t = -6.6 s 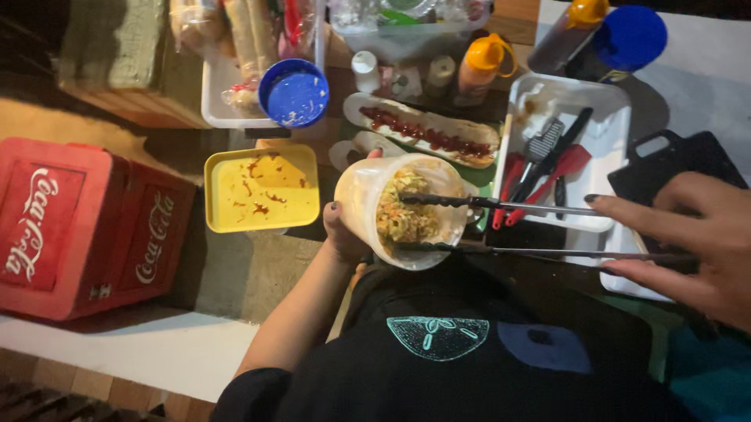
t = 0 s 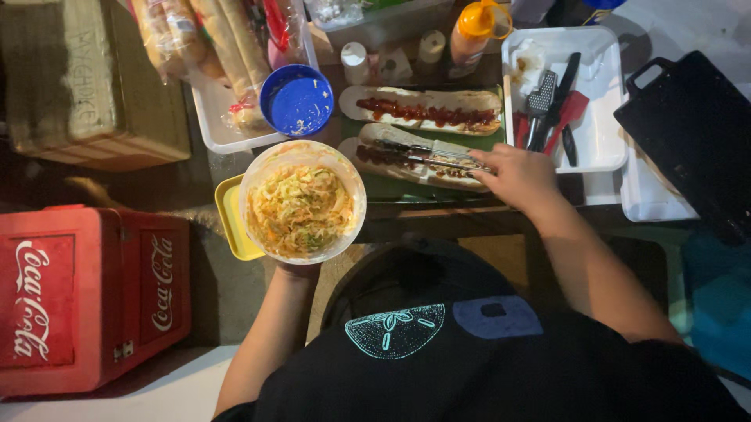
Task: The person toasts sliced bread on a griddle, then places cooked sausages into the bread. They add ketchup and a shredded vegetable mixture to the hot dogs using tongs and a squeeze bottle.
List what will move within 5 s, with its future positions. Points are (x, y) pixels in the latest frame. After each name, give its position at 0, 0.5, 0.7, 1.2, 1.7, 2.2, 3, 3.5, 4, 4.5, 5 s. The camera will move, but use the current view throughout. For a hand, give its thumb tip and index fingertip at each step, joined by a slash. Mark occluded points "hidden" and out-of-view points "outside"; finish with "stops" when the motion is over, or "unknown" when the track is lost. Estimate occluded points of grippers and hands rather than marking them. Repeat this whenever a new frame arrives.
clear plastic tub of shredded vegetables: hidden hidden hidden (341, 193) (337, 179) (340, 171) (294, 191) (293, 195) (304, 191) stops
metal tongs with black tips: (434, 156) (434, 158) (436, 159) (442, 174) (452, 172) (456, 163) (469, 138) (450, 163) (446, 162) (459, 163) (437, 152)
right hand: (473, 174)/(472, 155) (471, 180)/(470, 157) (476, 179)/(476, 154) (520, 207)/(510, 154) (519, 191)/(513, 156) (530, 186)/(520, 143) (524, 161)/(525, 140) (488, 183)/(490, 159) (486, 178)/(486, 161) (498, 183)/(501, 161) (474, 170)/(474, 151)

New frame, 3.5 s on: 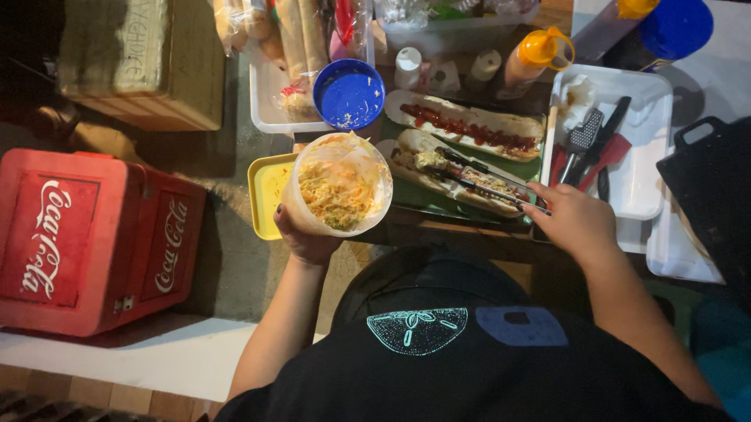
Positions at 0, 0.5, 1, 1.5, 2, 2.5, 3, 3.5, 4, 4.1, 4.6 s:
clear plastic tub of shredded vegetables: (339, 185) (351, 183) (349, 187) (350, 186) (346, 189) (333, 190) (338, 189) (342, 189) (351, 190) (358, 189) (397, 193)
metal tongs with black tips: (490, 182) (487, 180) (500, 183) (480, 169) (486, 156) (477, 127) (473, 127) (494, 182) (499, 169) (520, 141) (510, 179)
left hand: (275, 208)/(320, 154) (287, 201)/(331, 151) (286, 205)/(333, 152) (287, 206)/(325, 152) (283, 205)/(321, 150) (270, 214)/(311, 157) (273, 211)/(315, 155) (279, 210)/(318, 154) (284, 209)/(330, 155) (291, 205)/(337, 152) (337, 199)/(369, 140)
right hand: (526, 209)/(532, 185) (525, 204)/(527, 186) (536, 210)/(542, 190) (515, 193)/(517, 175) (525, 182)/(528, 162) (507, 150)/(516, 128) (503, 149)/(510, 128) (530, 200)/(531, 182) (547, 192)/(549, 172) (585, 192)/(587, 165) (588, 220)/(568, 157)

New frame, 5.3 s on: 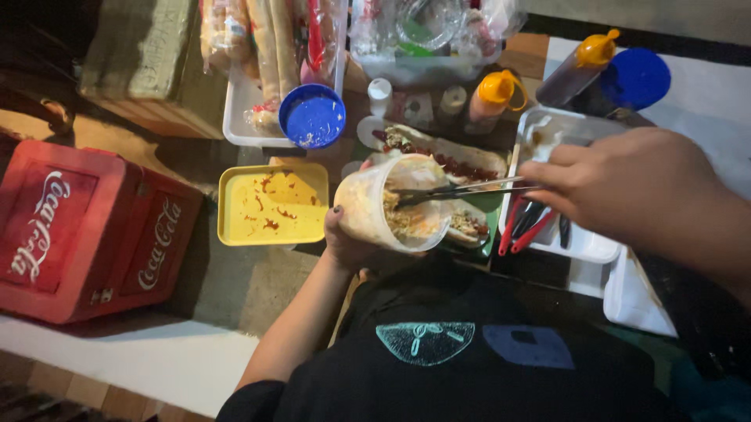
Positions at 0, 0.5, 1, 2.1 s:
clear plastic tub of shredded vegetables: (394, 204) (391, 176) (367, 162) (304, 179)
metal tongs with black tips: (475, 190) (522, 172) (515, 124) (445, 137)
left hand: (336, 209)/(374, 159) (330, 190)/(382, 144) (306, 178)/(361, 133) (242, 203)/(284, 153)
right hand: (538, 200)/(531, 167) (589, 192)/(587, 157) (580, 143)/(574, 119) (475, 158)/(482, 139)

